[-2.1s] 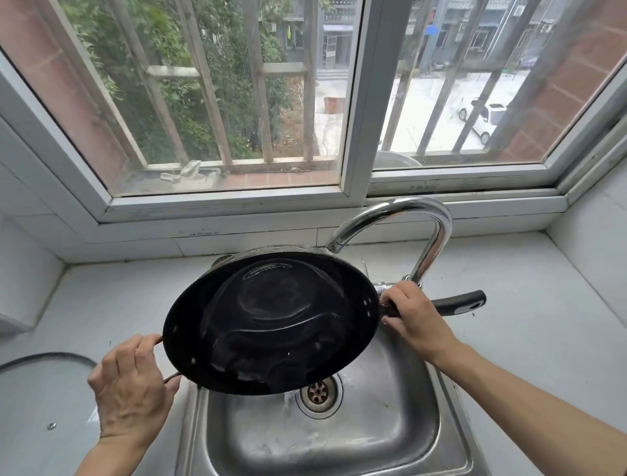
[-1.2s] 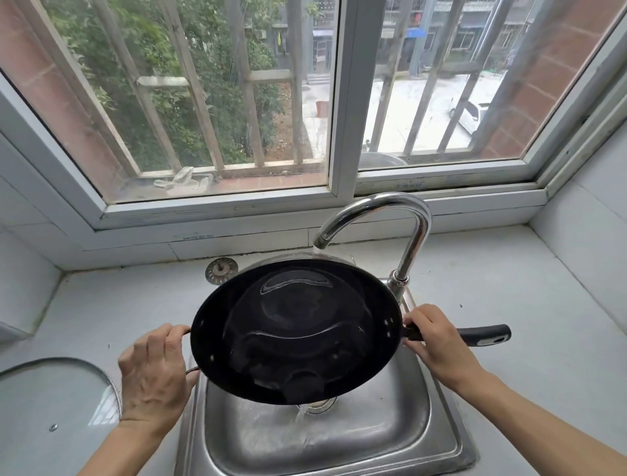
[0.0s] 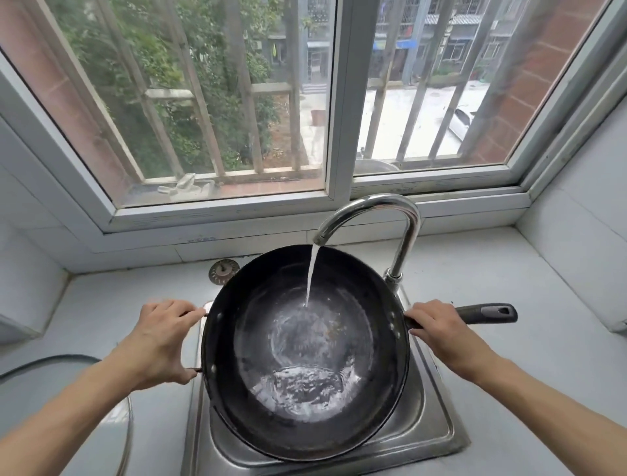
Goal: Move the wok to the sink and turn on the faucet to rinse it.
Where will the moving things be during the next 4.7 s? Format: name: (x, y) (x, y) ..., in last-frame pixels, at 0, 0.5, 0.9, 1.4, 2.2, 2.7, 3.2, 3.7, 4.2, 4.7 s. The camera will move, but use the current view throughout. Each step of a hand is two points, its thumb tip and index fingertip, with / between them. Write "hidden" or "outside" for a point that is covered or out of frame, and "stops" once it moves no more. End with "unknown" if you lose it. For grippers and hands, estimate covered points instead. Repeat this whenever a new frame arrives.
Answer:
black wok with long handle: (306, 352) (300, 381) (301, 382) (302, 380) (303, 382) (303, 374) (304, 374) (303, 377) stops
left hand: (192, 387)/(200, 323) (197, 414)/(206, 350) (198, 420)/(202, 360) (206, 403)/(213, 338) (216, 387)/(217, 332) (220, 362)/(217, 332) (217, 368)/(214, 340) (219, 368)/(217, 333) (203, 406)/(218, 329) (202, 409)/(216, 342)
right hand: (414, 338)/(408, 323) (400, 351)/(391, 337) (400, 357)/(391, 343) (397, 355)/(392, 343) (387, 330)/(377, 311) (343, 291)/(342, 266) (347, 290)/(347, 268) (340, 282)/(351, 261) (404, 359)/(385, 323) (408, 357)/(387, 331)

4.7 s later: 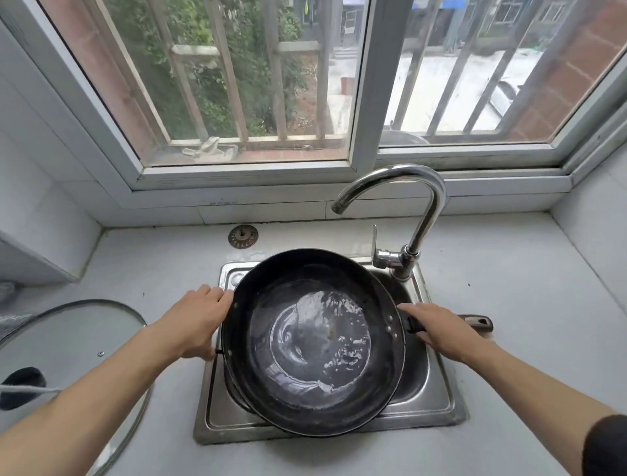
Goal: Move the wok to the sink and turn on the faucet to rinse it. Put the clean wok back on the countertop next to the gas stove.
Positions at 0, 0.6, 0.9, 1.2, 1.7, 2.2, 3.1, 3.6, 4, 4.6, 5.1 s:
black wok with long handle: (312, 343) (302, 320) (293, 288) (290, 275) (293, 293) (300, 301) (297, 253) (291, 249) (299, 246) (300, 241) (303, 251)
left hand: (217, 358)/(233, 300) (194, 346)/(214, 281) (181, 330)/(198, 259) (184, 318)/(193, 254) (195, 335)/(198, 273) (192, 335)/(195, 276) (155, 281)/(131, 223) (136, 267)/(112, 223) (137, 261)/(117, 215) (142, 256)/(121, 202) (162, 268)/(142, 205)
right hand: (417, 333)/(399, 306) (411, 309)/(388, 277) (400, 288)/(383, 254) (396, 286)/(378, 252) (395, 310)/(381, 284) (415, 332)/(403, 307) (460, 301)/(456, 285) (466, 297)/(467, 284) (471, 299)/(472, 287) (470, 296)/(469, 284) (488, 318)/(487, 300)

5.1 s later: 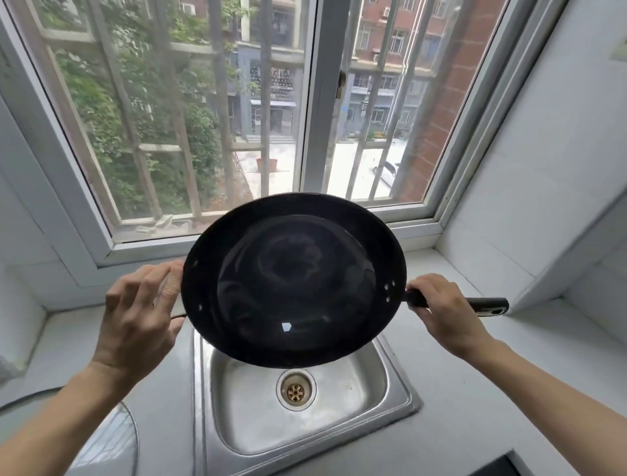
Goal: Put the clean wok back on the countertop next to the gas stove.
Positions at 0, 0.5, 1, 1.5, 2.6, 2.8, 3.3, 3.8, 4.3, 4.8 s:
black wok with long handle: (294, 281) (380, 306) (558, 387) outside hidden hidden hidden hidden hidden hidden
left hand: (174, 317)/(174, 262) (251, 333)/(272, 253) (420, 370)/(456, 294) (566, 394)/(616, 336) unknown
right hand: (414, 305)/(410, 293) (518, 310)/(515, 296) outside outside unknown

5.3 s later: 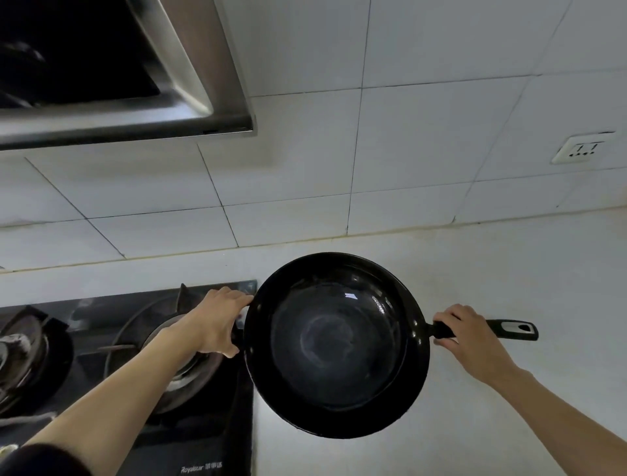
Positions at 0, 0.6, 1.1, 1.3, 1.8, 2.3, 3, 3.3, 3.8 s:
black wok with long handle: (336, 344) (326, 334) (326, 332) (325, 331) (327, 328) (329, 330) (337, 335) (332, 331) (317, 348)
left hand: (235, 356)/(253, 304) (233, 344)/(250, 295) (235, 338)/(249, 285) (235, 331)/(248, 286) (246, 323)/(260, 302) (302, 372)/(301, 349) (287, 404)/(294, 373) (290, 393)/(295, 375) (280, 406)/(278, 395)
right hand: (436, 346)/(437, 330) (420, 332)/(421, 318) (417, 330)/(417, 314) (420, 335)/(418, 317) (419, 362)/(419, 343) (402, 410)/(410, 405) (355, 462)/(365, 446) (344, 460)/(356, 460) outside

